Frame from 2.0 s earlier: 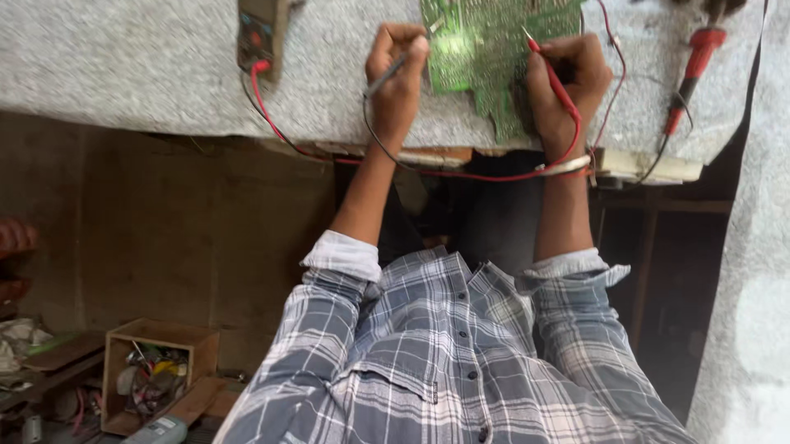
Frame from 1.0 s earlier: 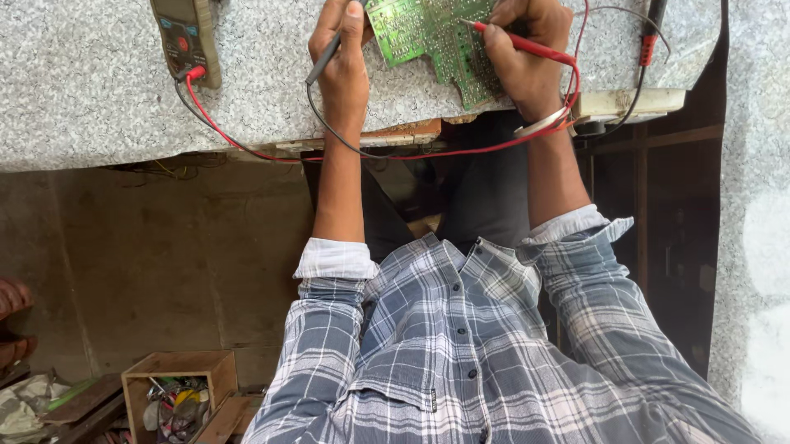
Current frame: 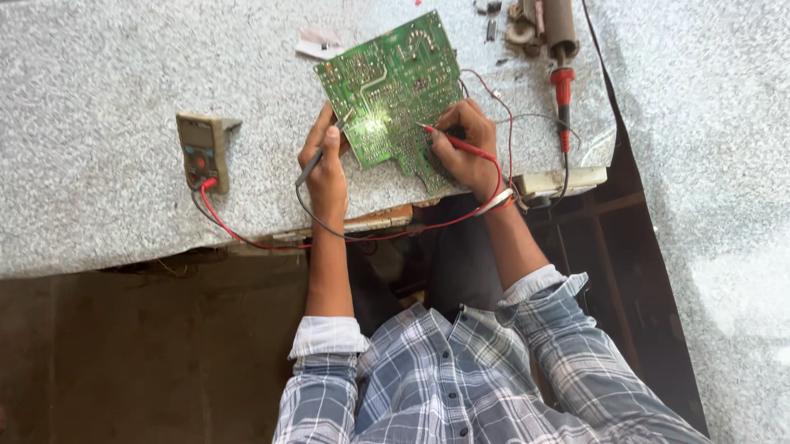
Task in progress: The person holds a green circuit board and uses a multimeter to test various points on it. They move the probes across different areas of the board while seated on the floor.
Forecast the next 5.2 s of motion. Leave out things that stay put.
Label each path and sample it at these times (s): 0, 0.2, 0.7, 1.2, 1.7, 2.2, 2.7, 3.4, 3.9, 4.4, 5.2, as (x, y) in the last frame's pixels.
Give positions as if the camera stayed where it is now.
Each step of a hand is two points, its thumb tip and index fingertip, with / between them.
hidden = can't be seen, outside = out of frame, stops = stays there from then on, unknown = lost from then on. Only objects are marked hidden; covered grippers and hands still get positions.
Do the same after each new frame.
red multimeter probe: (458, 143) (459, 142) (449, 116) (449, 119) (449, 117) (453, 123) (446, 120) (460, 111) (454, 122) stops
right hand: (438, 134)/(445, 129) (439, 133)/(446, 128) (433, 118)/(438, 97) (434, 119)/(437, 96) (435, 119)/(439, 100) (436, 117)/(441, 101) (432, 119)/(433, 99) (453, 108)/(450, 91) (450, 115)/(441, 100) stops

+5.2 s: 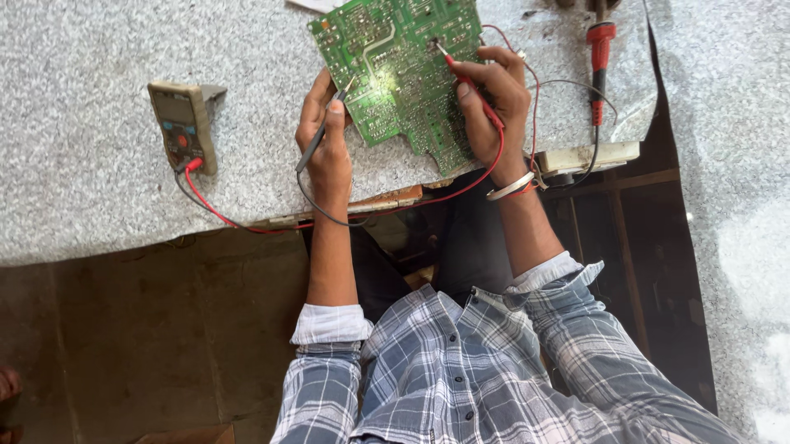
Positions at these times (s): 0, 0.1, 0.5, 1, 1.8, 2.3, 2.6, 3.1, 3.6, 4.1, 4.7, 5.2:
red multimeter probe: (474, 91) (476, 88) (482, 94) (481, 92) (479, 87) (480, 95) (487, 92) (483, 109) stops
black multimeter probe: (317, 136) (317, 137) (315, 141) (315, 139) (319, 129) (325, 137) (326, 145) (314, 150) stops
left hand: (337, 106)/(328, 73) (337, 105)/(328, 72) (338, 105)/(326, 74) (336, 104)/(326, 73) (338, 96)/(330, 68) (344, 102)/(332, 75) (343, 113)/(334, 90) (330, 115)/(322, 90) stops
right hand: (466, 88)/(461, 65) (466, 87)/(462, 64) (469, 90)/(461, 70) (471, 83)/(461, 64) (475, 78)/(468, 62) (474, 80)/(466, 69) (497, 78)/(475, 73) (478, 96)/(469, 90) (472, 95)/(466, 88) stops

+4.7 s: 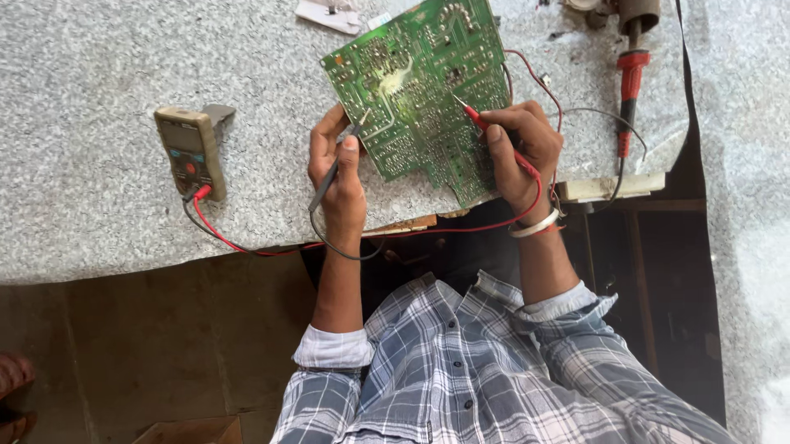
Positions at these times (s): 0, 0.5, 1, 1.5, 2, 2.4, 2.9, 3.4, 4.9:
red multimeter probe: (500, 141) (500, 142) (500, 143) (500, 142) (446, 144) (347, 132) (370, 148) (372, 138) hidden
black multimeter probe: (331, 176) (330, 175) (331, 176) (330, 176) (325, 175) (319, 177) (347, 163) (362, 162) hidden
left hand: (351, 139)/(341, 108) (351, 140)/(341, 109) (353, 141)/(342, 107) (351, 140)/(342, 107) (343, 136)/(339, 109) (326, 139)/(331, 118) (360, 134)/(334, 101) (382, 133)/(352, 100) unknown
right hand: (492, 125)/(486, 115) (490, 126)/(485, 117) (491, 127)/(485, 117) (492, 127)/(489, 114) (429, 139)/(444, 127) (351, 159)/(337, 123) (557, 54)/(556, 42) (535, 77)/(547, 73) (508, 79)/(509, 62)

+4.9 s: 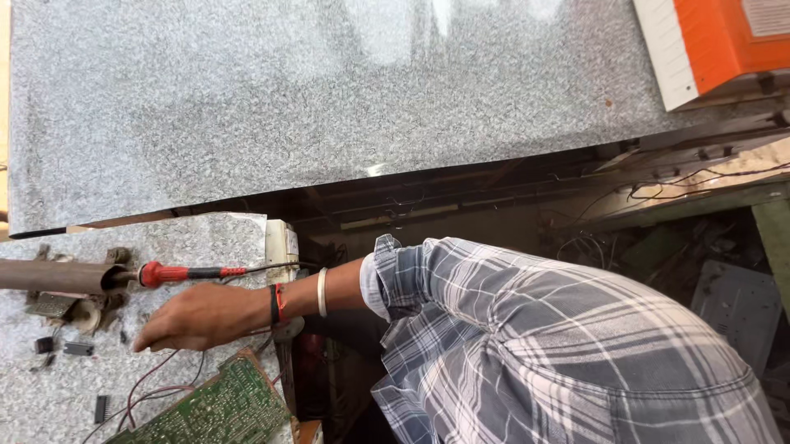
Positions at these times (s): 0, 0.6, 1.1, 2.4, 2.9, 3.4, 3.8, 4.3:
green circuit board: hidden (170, 443) outside outside stops
right hand: (155, 355)/(138, 354) (160, 324)/(156, 321) (146, 316)/(144, 313) outside outside outside outside outside

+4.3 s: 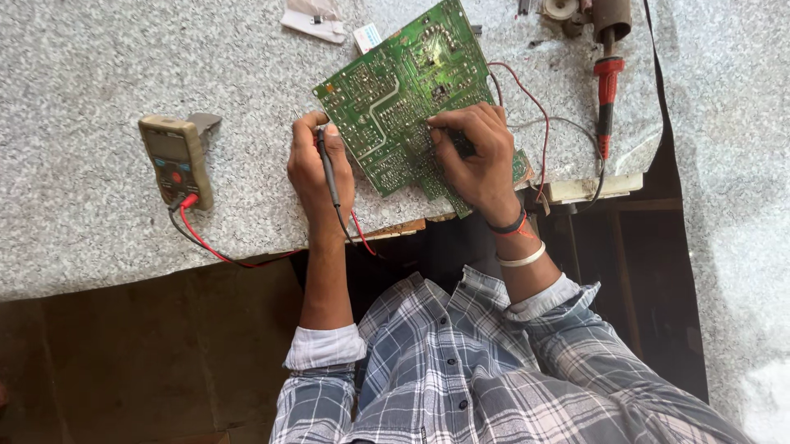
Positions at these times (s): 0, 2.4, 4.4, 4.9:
green circuit board: (412, 105) hidden hidden (428, 122)
black multimeter probe: (327, 170) hidden hidden (437, 48)
right hand: (434, 131)/(435, 123) (527, 87)/(532, 76) (491, 67)/(484, 67) (475, 38)/(473, 34)

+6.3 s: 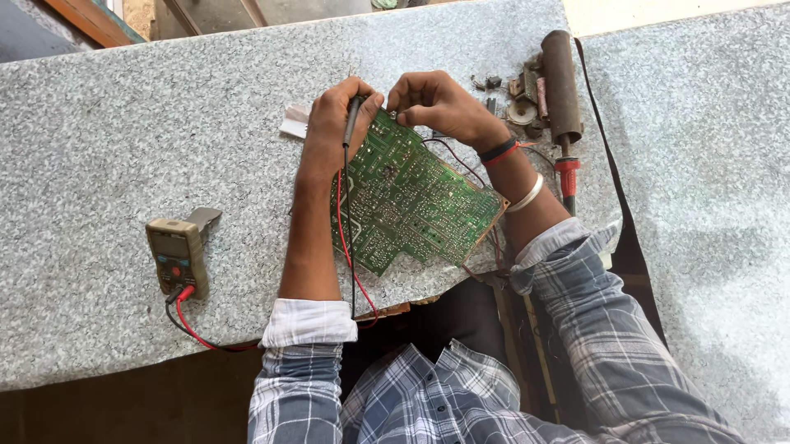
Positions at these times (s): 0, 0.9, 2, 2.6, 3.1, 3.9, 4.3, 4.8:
black multimeter probe: (352, 118) (351, 125) (361, 122) stops

